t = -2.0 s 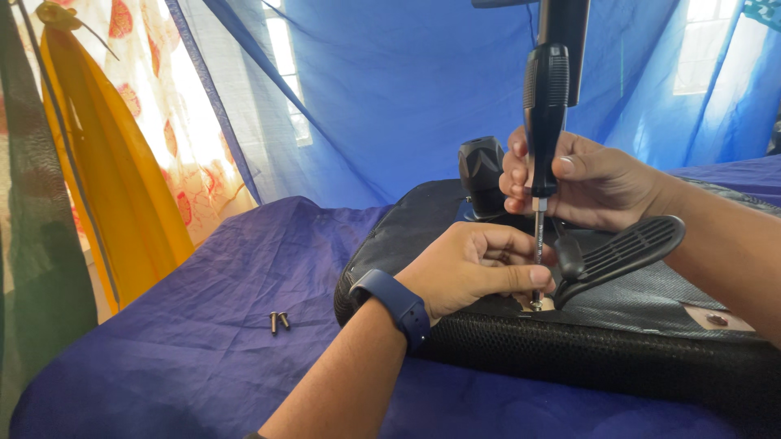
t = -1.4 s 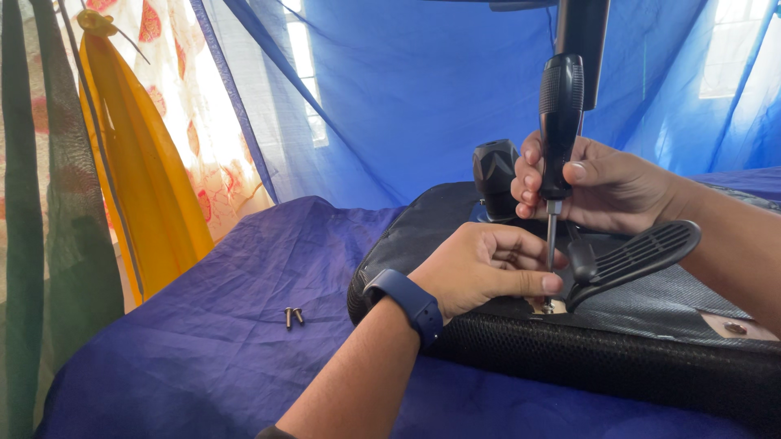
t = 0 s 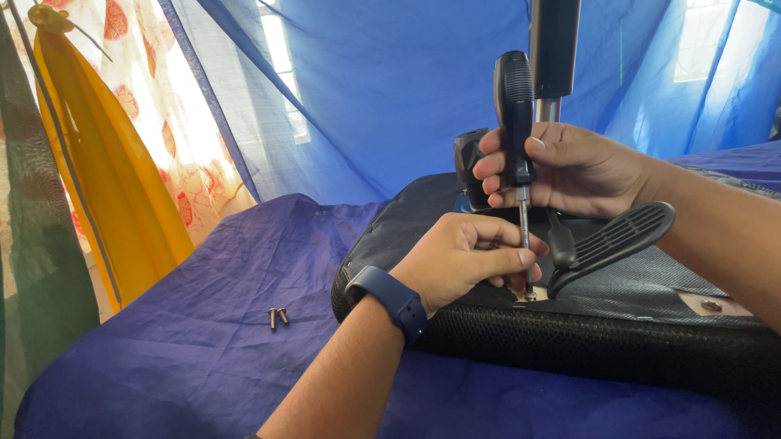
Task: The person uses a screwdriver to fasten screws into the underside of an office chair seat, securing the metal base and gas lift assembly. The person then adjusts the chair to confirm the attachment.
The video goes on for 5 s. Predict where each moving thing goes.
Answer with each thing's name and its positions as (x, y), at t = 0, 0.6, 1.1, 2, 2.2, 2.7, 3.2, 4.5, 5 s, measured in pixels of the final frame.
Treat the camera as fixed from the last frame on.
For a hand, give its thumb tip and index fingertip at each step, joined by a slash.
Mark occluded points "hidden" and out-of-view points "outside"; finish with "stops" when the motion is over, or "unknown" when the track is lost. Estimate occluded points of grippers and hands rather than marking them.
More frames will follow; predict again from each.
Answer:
left hand: (530, 253)/(539, 253) (531, 262)/(537, 249) (530, 262)/(532, 250) (530, 256)/(536, 260) (528, 254)/(540, 259) (526, 256)/(532, 267) (527, 255)/(529, 270) (526, 258)/(527, 251) (524, 253)/(530, 247)
right hand: (527, 141)/(484, 149) (537, 149)/(496, 152) (527, 152)/(495, 151) (528, 159)/(482, 150) (530, 162)/(485, 155) (531, 152)/(480, 154) stops

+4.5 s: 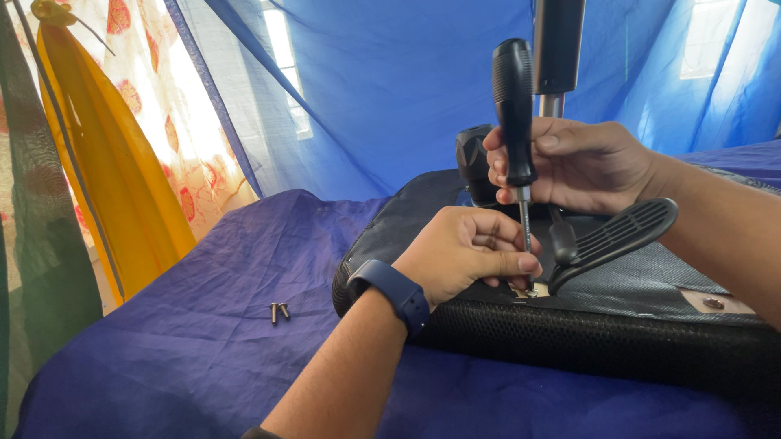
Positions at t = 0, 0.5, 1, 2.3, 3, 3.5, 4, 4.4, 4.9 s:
right hand: (538, 150)/(491, 147) (539, 151)/(501, 146) (540, 151)/(500, 146) (524, 155)/(490, 150) (532, 147)/(492, 149) (529, 138)/(483, 149) (525, 147)/(495, 149) (521, 138)/(478, 148) (528, 147)/(498, 147)

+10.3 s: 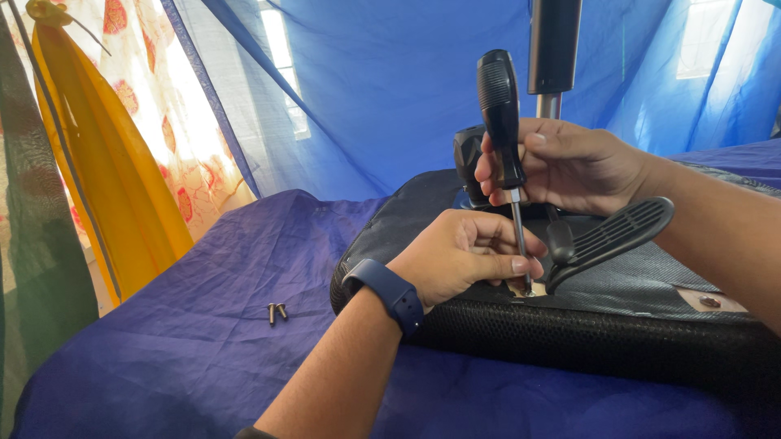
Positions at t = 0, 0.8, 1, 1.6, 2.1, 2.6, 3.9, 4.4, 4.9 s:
black-handled screwdriver: (509, 168) (508, 169) (513, 167) (518, 166) (527, 162) (530, 166) (519, 173) (663, 104) (652, 156)
left hand: (531, 260)/(542, 249) (531, 256)/(539, 256) (534, 258)/(539, 250) (534, 255)/(541, 250) (534, 259)/(546, 258) (534, 255)/(546, 259) (528, 254)/(530, 254) (510, 238)/(514, 240) (458, 206)/(459, 207)
right hand: (533, 139)/(490, 149) (526, 153)/(485, 150) (525, 156)/(493, 155) (528, 161)/(497, 154) (537, 166)/(491, 151) (524, 183)/(526, 169) (493, 144)/(505, 159) (647, 80)/(664, 96) (632, 150)/(631, 162)

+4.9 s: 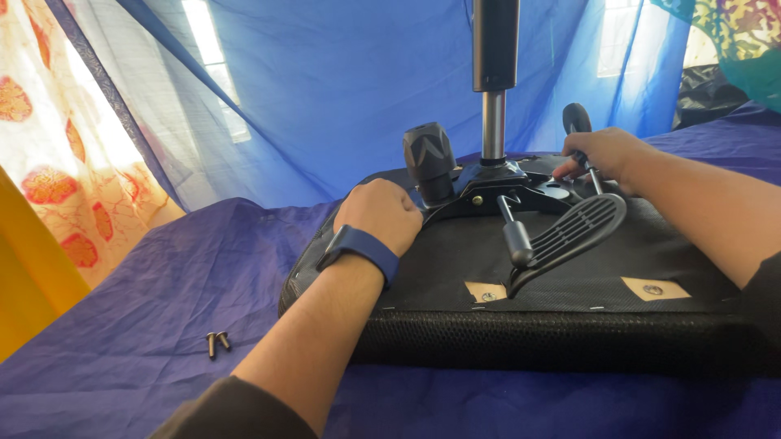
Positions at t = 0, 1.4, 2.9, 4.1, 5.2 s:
black-handled screwdriver: (583, 154) (580, 170) (579, 176) (566, 175) (561, 172)
left hand: (408, 209)/(409, 211) (432, 252)/(405, 249) (467, 302)/(428, 245) (427, 374)/(442, 235) (414, 371)/(455, 250)
right hand: (566, 149)/(566, 160) (562, 170)/(567, 177) (552, 174)/(569, 186) (541, 176)/(546, 180) (553, 174)/(565, 173)

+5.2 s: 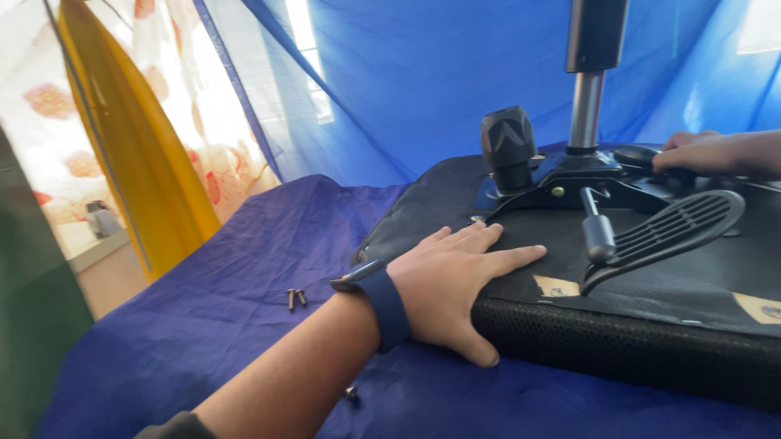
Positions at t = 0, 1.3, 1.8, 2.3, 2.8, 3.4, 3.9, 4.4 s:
black-handled screwdriver: (669, 168) (678, 161) (669, 157) (672, 156) (695, 164) stops
black office chair seat with gas lift: (614, 244) (614, 244) (614, 244) (614, 244) (614, 244) (598, 260) (589, 235) (579, 242)
left hand: (486, 363)/(541, 244) (482, 333)/(557, 267) (440, 261)/(493, 226) (419, 273)/(422, 246) (420, 237)/(409, 296) (445, 202)/(413, 246) (379, 145)/(380, 178) (366, 202)/(379, 234)
right hand: (657, 170)/(671, 170) (638, 170)/(647, 182) (641, 164)/(657, 180) (637, 167)/(658, 180) (636, 160)/(657, 173) (639, 153)/(658, 162) (661, 145)/(682, 151) (682, 147)/(708, 148)

